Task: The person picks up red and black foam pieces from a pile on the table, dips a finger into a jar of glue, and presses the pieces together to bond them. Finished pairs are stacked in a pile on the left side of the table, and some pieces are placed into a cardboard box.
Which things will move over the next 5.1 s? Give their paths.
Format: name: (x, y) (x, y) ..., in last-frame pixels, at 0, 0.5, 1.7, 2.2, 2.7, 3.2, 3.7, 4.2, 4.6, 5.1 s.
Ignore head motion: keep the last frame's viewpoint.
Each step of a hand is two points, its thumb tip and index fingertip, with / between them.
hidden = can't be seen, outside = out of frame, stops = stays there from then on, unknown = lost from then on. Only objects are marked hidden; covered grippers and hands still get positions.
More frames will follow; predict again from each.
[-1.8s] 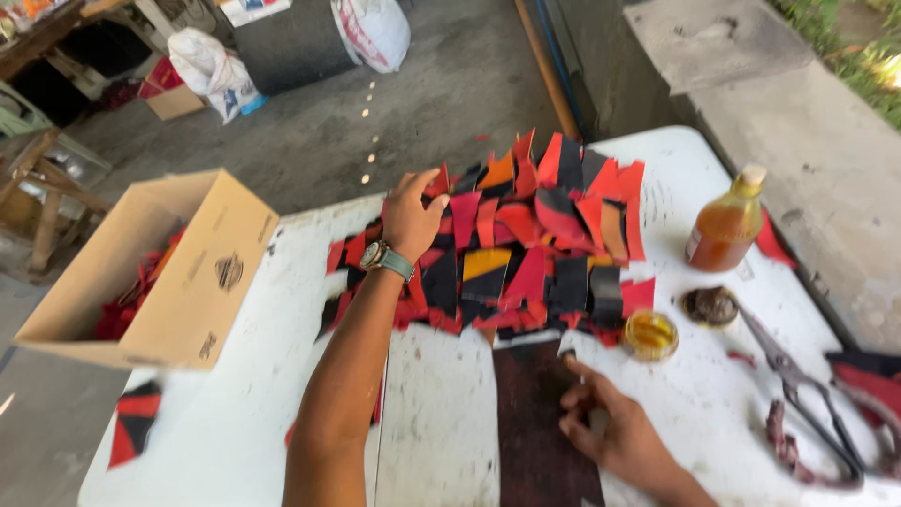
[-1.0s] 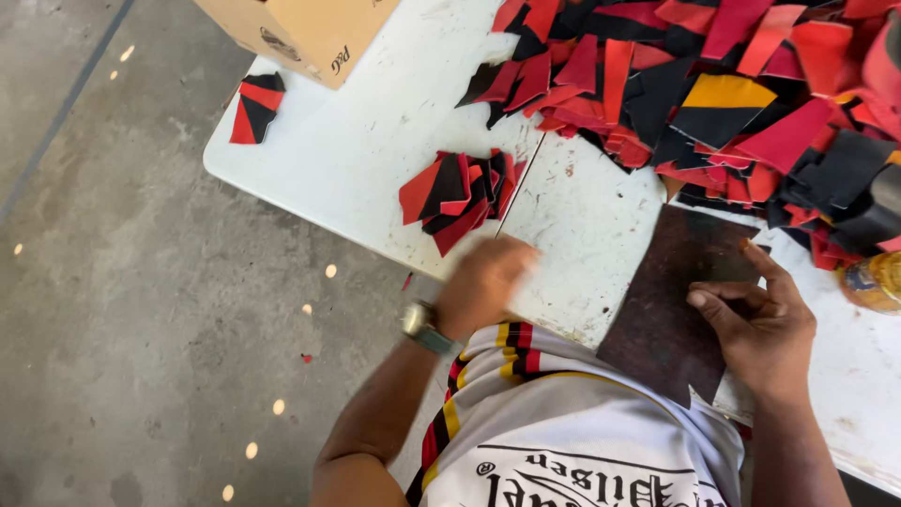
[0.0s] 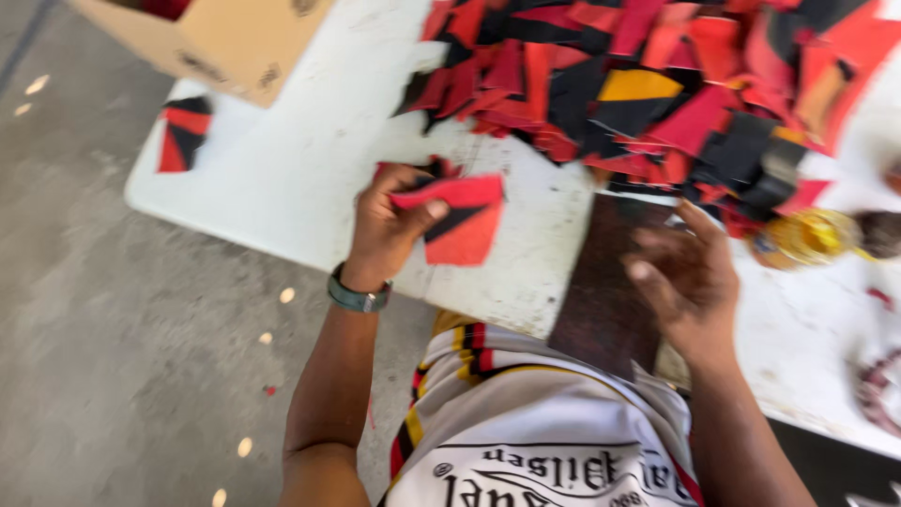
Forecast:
red and black foam panel: (458, 231) (626, 271) (638, 260) (659, 262) (638, 266) (636, 261) (656, 247) (660, 243) (636, 264) (612, 277)
tapered red foam strip: (450, 192) (639, 233) (644, 223) (660, 220) (645, 226) (641, 223) (656, 241) (654, 327) (652, 322) (666, 310)
left hand: (442, 205)/(430, 187) (626, 224)/(632, 206) (626, 212)/(609, 202) (643, 226)/(629, 193) (624, 219)/(619, 207) (626, 226)/(621, 213) (632, 250)/(627, 242) (664, 308)/(658, 309) (627, 315)/(652, 310) (603, 330)/(634, 314)
right hand: (637, 266)/(680, 210) (671, 261)/(743, 192) (678, 252)/(755, 188) (701, 244)/(807, 205) (681, 249)/(751, 201) (683, 243)/(734, 193) (685, 241)/(736, 192) (721, 255)/(744, 195) (691, 272)/(688, 220) (676, 290)/(725, 238)

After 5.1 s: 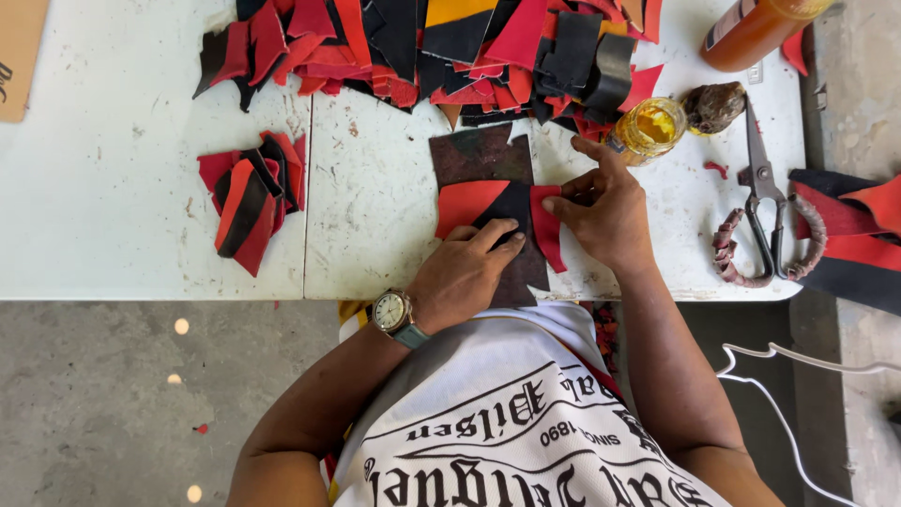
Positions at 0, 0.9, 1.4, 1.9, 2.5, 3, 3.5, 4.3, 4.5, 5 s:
tapered red foam strip: (546, 225) (601, 167) (582, 204) (600, 217) (572, 202) (546, 201) (528, 207) stops
left hand: (495, 263)/(519, 239) (549, 189)/(547, 137) (467, 198)/(460, 195) (463, 200)/(451, 183) (544, 205)/(533, 194) (532, 158)/(520, 153) (507, 148)/(502, 142) (513, 169)/(506, 151) (511, 166)/(503, 149) (516, 165)/(509, 153)
right hand: (550, 204)/(579, 142) (591, 197)/(630, 111) (600, 209)/(619, 157) (596, 223)/(625, 158) (588, 208)/(626, 138) (567, 222)/(595, 163) (548, 225)/(570, 172) stops

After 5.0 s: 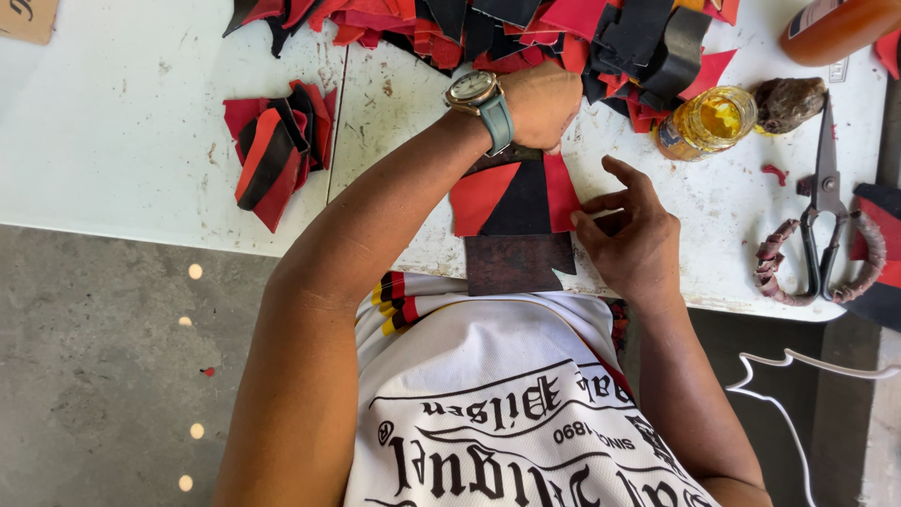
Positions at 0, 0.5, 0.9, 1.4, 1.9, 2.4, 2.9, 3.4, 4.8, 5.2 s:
red and black foam panel: (500, 199) (500, 199) (500, 199) (500, 199) (500, 199) (525, 202) (547, 193) (555, 196) (568, 211) (565, 218)
tapered red foam strip: (560, 193) (605, 225) (607, 239) (634, 238) (592, 184) (567, 197) (596, 200) (577, 127) (561, 167) (543, 167)
left hand: (553, 146)/(548, 132) (577, 272)/(568, 278) (599, 288)/(597, 295) (580, 250)/(572, 254) (566, 128)/(557, 125) (526, 206)/(515, 170) (548, 171)/(548, 125) (563, 157)/(547, 136) (554, 181)/(537, 160) (551, 190)/(555, 157)
right hand: (577, 219)/(609, 163) (625, 205)/(669, 128) (614, 213)/(634, 138) (659, 228)/(681, 165) (611, 215)/(649, 151) (567, 237)/(586, 158) (605, 198)/(645, 126) (626, 183)/(666, 125) (616, 200)/(658, 134) (613, 206)/(659, 142)

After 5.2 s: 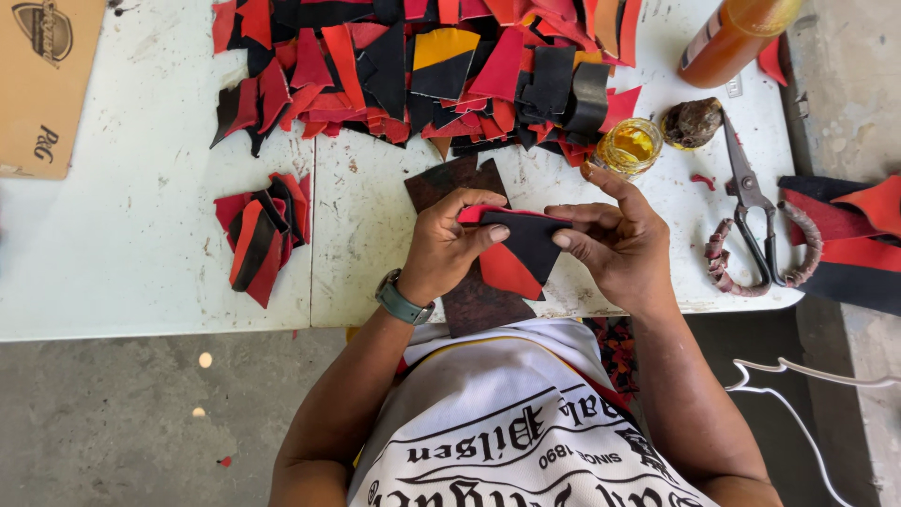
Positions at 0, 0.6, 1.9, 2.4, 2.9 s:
red and black foam panel: (518, 252) (518, 246) (499, 241) (513, 268) (508, 277)
tapered red foam strip: (493, 211) (487, 203) (517, 202) (550, 231) (547, 238)
left hand: (504, 230)/(502, 201) (508, 227)/(503, 208) (507, 208)/(509, 198) (534, 229)/(544, 218) (533, 241)/(544, 231)
right hand: (560, 234)/(586, 174) (558, 234)/(595, 182) (685, 218)/(674, 177) (602, 277)/(578, 199) (597, 253)/(576, 172)

